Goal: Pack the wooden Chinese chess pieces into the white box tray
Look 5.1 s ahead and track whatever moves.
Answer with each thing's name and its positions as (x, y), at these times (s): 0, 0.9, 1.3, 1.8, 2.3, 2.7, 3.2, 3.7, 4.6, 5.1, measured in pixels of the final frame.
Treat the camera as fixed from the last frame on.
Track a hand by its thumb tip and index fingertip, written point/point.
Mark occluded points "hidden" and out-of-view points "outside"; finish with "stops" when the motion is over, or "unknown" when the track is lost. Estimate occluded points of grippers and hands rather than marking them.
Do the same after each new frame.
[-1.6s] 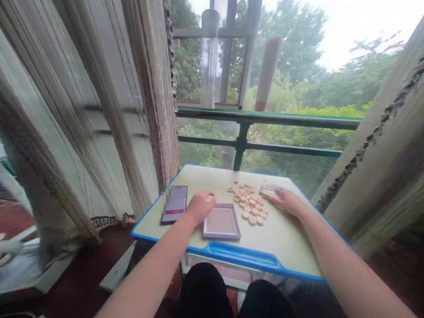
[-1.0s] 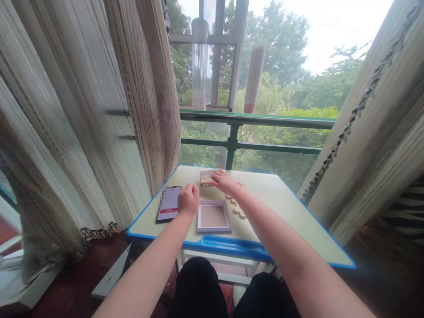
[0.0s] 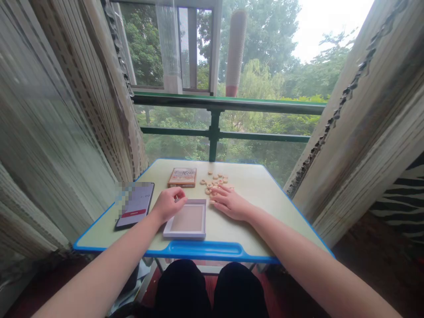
white box tray: (186, 219) (186, 219) (186, 219) (204, 219) (210, 220) stops
left hand: (186, 197)/(184, 200) (209, 176)/(201, 185) (206, 193)/(204, 195) (208, 202)/(211, 202) (212, 202)/(213, 203) stops
right hand: (215, 204)/(210, 200) (225, 199)/(221, 196) (223, 200)/(221, 196) (224, 192)/(222, 197) (225, 191)/(223, 195) (224, 197)/(222, 196) (225, 195)/(220, 193) (224, 195)/(223, 196) (223, 192)/(223, 197) (223, 195)/(219, 193)

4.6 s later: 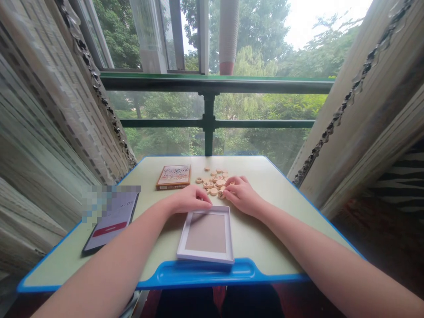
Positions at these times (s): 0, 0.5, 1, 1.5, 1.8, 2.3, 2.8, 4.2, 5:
right hand: (224, 191)/(224, 197) (224, 194)/(219, 192) (223, 199)/(217, 202) (222, 201)/(220, 201) (222, 199)/(219, 196) (229, 197)/(224, 192) (227, 200)/(224, 193) (231, 191)/(232, 190) (228, 194)/(232, 194)

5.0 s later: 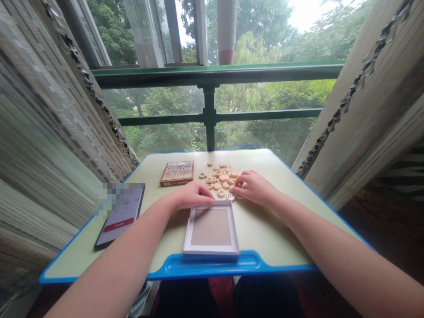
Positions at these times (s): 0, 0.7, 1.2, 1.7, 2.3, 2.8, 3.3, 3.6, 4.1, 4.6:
left hand: (213, 202)/(214, 203) (211, 201)/(213, 201) (211, 203)/(214, 202) (212, 204)/(214, 202) (214, 204)/(213, 204) (216, 204)/(214, 206) (218, 202)/(215, 205) (220, 185)/(219, 190) (213, 188)/(216, 185) (217, 189)/(216, 188)
right hand: (231, 188)/(236, 188) (229, 186)/(233, 188) (230, 186)/(233, 186) (233, 184)/(234, 186) (231, 188)/(232, 188) (232, 182)/(238, 193) (230, 189)/(229, 190) (232, 181)/(229, 179) (234, 177)/(235, 183) (234, 185)/(235, 187)

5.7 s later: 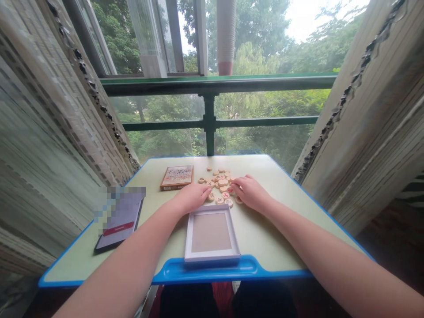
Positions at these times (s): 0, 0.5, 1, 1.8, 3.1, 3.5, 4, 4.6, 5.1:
left hand: (212, 188)/(207, 198) (211, 189)/(205, 199) (216, 199)/(202, 204) (216, 198)/(202, 204) (214, 196)/(210, 199) (205, 193)/(211, 196) (205, 194)/(208, 197) (205, 186)/(209, 186) (201, 182)/(208, 179)
right hand: (231, 184)/(233, 189) (225, 191)/(221, 190) (224, 196)/(220, 192) (225, 193)/(222, 194) (227, 195)/(219, 197) (224, 195)/(220, 198) (228, 188)/(224, 189) (228, 189)/(223, 193) (229, 190)/(226, 189)

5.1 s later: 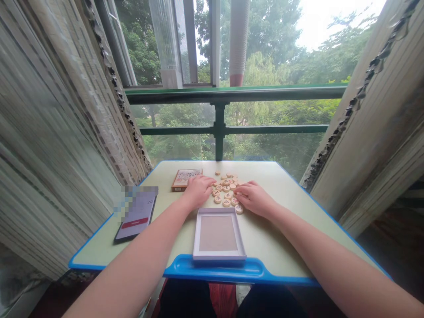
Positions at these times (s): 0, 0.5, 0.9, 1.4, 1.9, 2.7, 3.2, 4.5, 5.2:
left hand: (210, 186)/(217, 184) (215, 185)/(219, 186) (215, 185)/(218, 190) (217, 187)/(220, 189) (217, 187)/(221, 184) (216, 190)/(221, 192) (213, 186)/(221, 185) (222, 183)/(223, 186) (216, 181)/(219, 180)
right hand: (237, 195)/(234, 194) (236, 194)/(234, 194) (237, 193)/(234, 191) (238, 196)/(232, 195) (248, 191)/(247, 194) (249, 190)/(242, 194) (244, 187)/(241, 187) (249, 186)/(242, 186) (241, 190)/(238, 192)

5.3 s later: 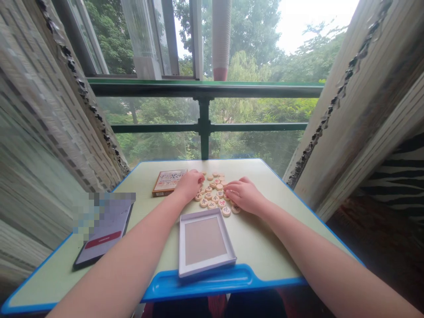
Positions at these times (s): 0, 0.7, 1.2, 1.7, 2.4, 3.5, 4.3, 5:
pile of round wooden chess pieces: (215, 193) (214, 193) (216, 194) (221, 196) (220, 195) (224, 196) (227, 196) (229, 196)
left hand: (200, 182)/(204, 182) (196, 179)/(203, 181) (205, 183)/(212, 185) (215, 190)/(220, 189) (215, 188)/(217, 192) (224, 196)/(225, 193) (224, 195)/(225, 192) (228, 199)/(224, 191)
right hand: (227, 191)/(223, 192) (225, 193)/(221, 194) (225, 194)/(220, 196) (230, 188)/(223, 189) (231, 197)/(221, 198) (230, 189)/(228, 191) (241, 182)/(232, 181) (240, 183)/(233, 182)

